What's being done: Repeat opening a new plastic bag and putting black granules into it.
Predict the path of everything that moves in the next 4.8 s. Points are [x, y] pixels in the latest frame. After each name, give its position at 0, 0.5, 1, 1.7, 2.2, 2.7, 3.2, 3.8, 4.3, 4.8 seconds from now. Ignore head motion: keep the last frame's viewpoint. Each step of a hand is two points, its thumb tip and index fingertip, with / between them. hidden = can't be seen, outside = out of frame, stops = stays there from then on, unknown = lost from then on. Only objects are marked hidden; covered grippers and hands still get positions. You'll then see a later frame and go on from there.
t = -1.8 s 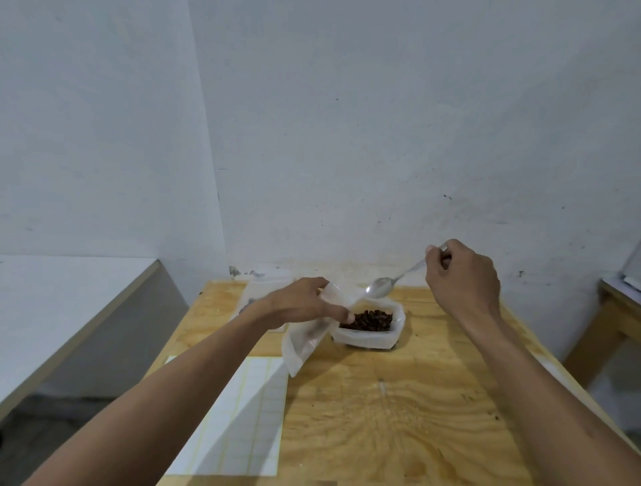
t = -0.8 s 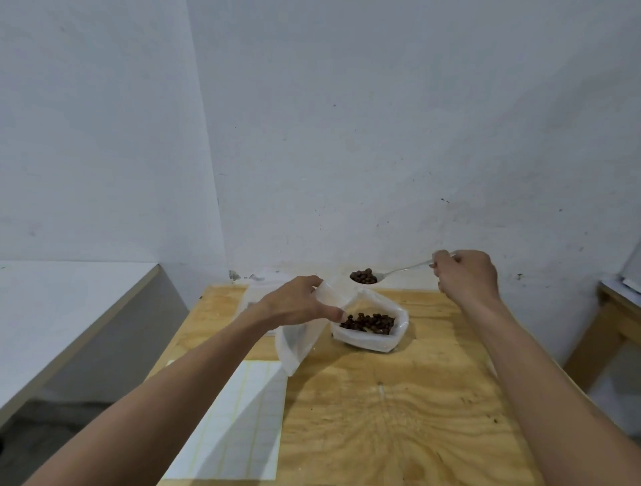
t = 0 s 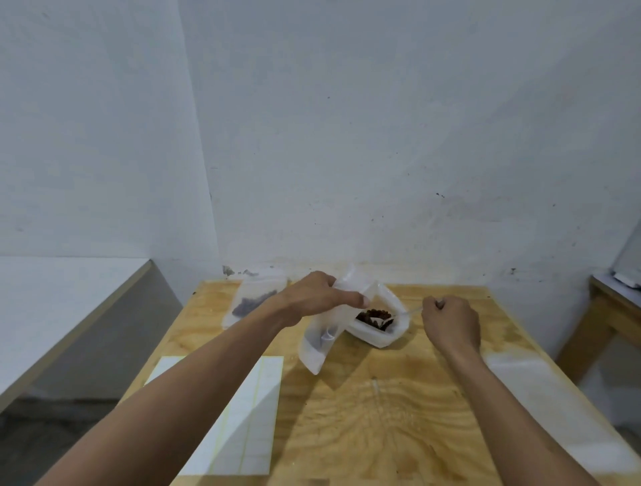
metal spoon: [403, 314] [398, 269] [400, 274] [392, 313] stops
small translucent zip bag: [327, 326] [298, 326] [304, 319] [347, 290] [333, 318] [315, 318] [301, 298] [262, 296] [259, 296] [252, 297]
left hand: [369, 304]/[350, 304] [340, 305]/[314, 296] [342, 288]/[318, 275] [342, 240]/[326, 253] [333, 259]/[333, 271] [313, 258]/[311, 270] [289, 267]/[274, 280] [240, 302]/[224, 304] [238, 290]/[230, 286] [373, 266]/[379, 260]
right hand: [435, 301]/[438, 324] [442, 259]/[442, 278] [440, 250]/[440, 278] [342, 325]/[341, 313] [348, 269]/[354, 256] [339, 274]/[340, 283] [311, 291]/[310, 297] [264, 303]/[276, 308] [262, 293]/[274, 303] [418, 259]/[427, 262]

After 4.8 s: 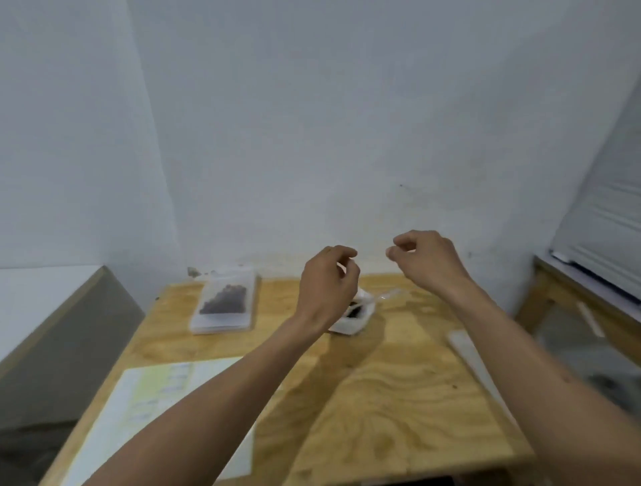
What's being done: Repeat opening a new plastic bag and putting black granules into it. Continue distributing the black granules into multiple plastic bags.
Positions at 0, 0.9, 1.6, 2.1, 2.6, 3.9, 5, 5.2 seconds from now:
metal spoon: [379, 299] [379, 299] [379, 299] [379, 299] [379, 299] [379, 299] [383, 298] [379, 274]
small translucent zip bag: hidden [518, 364] [374, 253] [358, 284] [350, 262] [294, 282] [289, 320] [295, 304]
left hand: [350, 260]/[355, 253] [512, 358]/[449, 308] [362, 249]/[373, 233] [346, 265]/[344, 283] [356, 252]/[345, 241] [326, 293]/[298, 255] [338, 300]/[312, 283] [326, 310]/[302, 272]
right hand: [392, 250]/[400, 253] [521, 344]/[520, 340] [393, 236]/[384, 249] [355, 247]/[358, 273] [360, 256]/[369, 264] [386, 262]/[405, 267] [401, 295]/[394, 304] [400, 269]/[395, 279]

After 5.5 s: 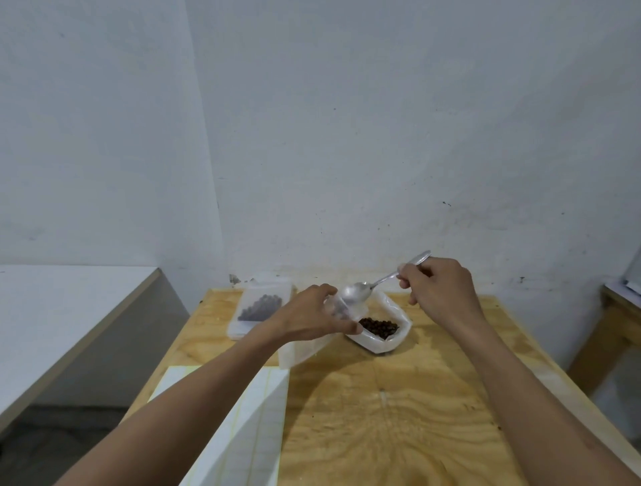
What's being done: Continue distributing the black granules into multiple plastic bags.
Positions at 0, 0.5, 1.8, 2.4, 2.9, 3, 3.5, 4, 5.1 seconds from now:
metal spoon: [385, 279] [415, 322] [415, 318] [423, 292] [403, 265] [416, 276] [412, 305] [409, 335] [409, 335]
small translucent zip bag: [312, 339] [333, 336] [336, 334] [321, 328] [323, 334] [322, 329] [350, 310] [341, 322] [316, 307]
left hand: [360, 326]/[337, 291] [379, 309]/[360, 314] [379, 304]/[360, 310] [365, 298]/[332, 306] [364, 302]/[336, 303] [357, 290]/[332, 295] [366, 259]/[343, 279] [332, 265]/[332, 279] [316, 246]/[315, 261]
right hand: [405, 267]/[402, 287] [437, 308]/[440, 333] [435, 301]/[441, 327] [446, 287]/[437, 298] [427, 253]/[420, 270] [441, 265]/[432, 279] [358, 316]/[369, 332] [360, 294]/[372, 277] [356, 256]/[362, 287]

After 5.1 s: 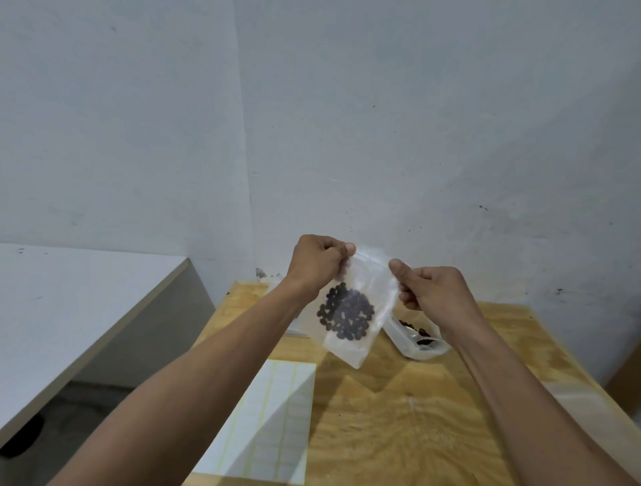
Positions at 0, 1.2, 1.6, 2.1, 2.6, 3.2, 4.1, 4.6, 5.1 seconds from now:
small translucent zip bag: [350, 307] [281, 296] [292, 302] stops
small translucent zip bag: [596, 421] [596, 421] [596, 421] [596, 421] [607, 455] [602, 352] [459, 309] [434, 281] [407, 294]
left hand: [348, 244]/[347, 260] [271, 294]/[260, 303] [313, 269]/[305, 259] [531, 358]/[521, 341] [600, 473]/[547, 381] [570, 329]/[588, 312] [437, 281]/[439, 297] [450, 293]/[429, 253] [406, 332]/[411, 258]
right hand: [392, 257]/[395, 289] [283, 298]/[298, 310] [333, 269]/[356, 261] [575, 339]/[599, 341] [600, 442]/[636, 431] outside [451, 267]/[448, 291] [442, 283]/[453, 291] [436, 289]/[445, 289]

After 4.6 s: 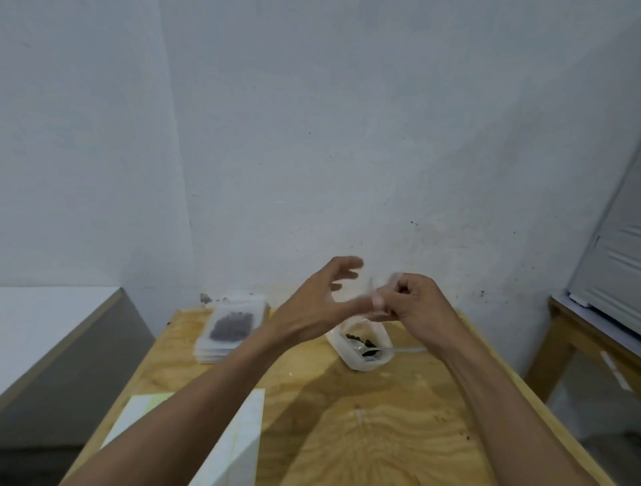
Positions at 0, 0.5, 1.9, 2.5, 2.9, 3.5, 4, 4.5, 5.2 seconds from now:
metal spoon: [389, 350] [389, 350] [397, 326] [406, 347] [405, 323] [393, 298] [404, 337] [399, 328] [386, 316]
small translucent zip bag: [371, 296] [350, 308] [316, 357] [316, 352] [302, 356] [301, 359] [333, 348] [297, 355] [303, 355]
open plastic bag of black granules: [360, 344] [360, 344] [360, 344] [360, 344] [360, 344] [360, 344] [385, 324] [373, 321] [373, 321]
left hand: [382, 306]/[365, 269] [349, 346]/[350, 274] [365, 316]/[338, 328] [378, 319]/[354, 327] [359, 333]/[342, 324] [354, 329]/[337, 318] [393, 318]/[375, 320] [351, 333]/[330, 332] [356, 327]/[342, 325]
right hand: [378, 297]/[387, 303] [373, 303]/[380, 302] [414, 316]/[411, 328] [433, 338]/[419, 360] [436, 314]/[421, 332] [414, 284]/[419, 313] [427, 327]/[422, 355] [431, 319]/[414, 333] [406, 303]/[410, 329]

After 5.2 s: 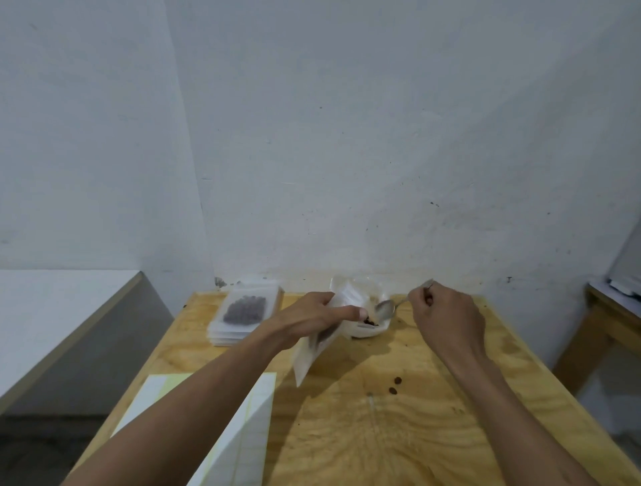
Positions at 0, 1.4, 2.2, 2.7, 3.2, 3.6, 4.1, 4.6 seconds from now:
metal spoon: [402, 302] [416, 308] [396, 314] [416, 307] [416, 322] [416, 335] [414, 336] [420, 320]
small translucent zip bag: [317, 340] [316, 340] [329, 331] [350, 333] [343, 329] [365, 312] [352, 326] [330, 327]
left hand: [369, 313]/[355, 310] [362, 323]/[344, 322] [369, 294]/[354, 293] [388, 305]/[379, 307] [380, 297]/[363, 306] [404, 287]/[376, 308] [390, 304]/[379, 313] [372, 294]/[356, 307]
right hand: [424, 288]/[427, 316] [451, 299]/[432, 319] [417, 301]/[424, 331] [415, 306]/[418, 334] [443, 309]/[446, 339] [442, 326]/[424, 345] [442, 327]/[424, 346] [456, 316]/[434, 332]

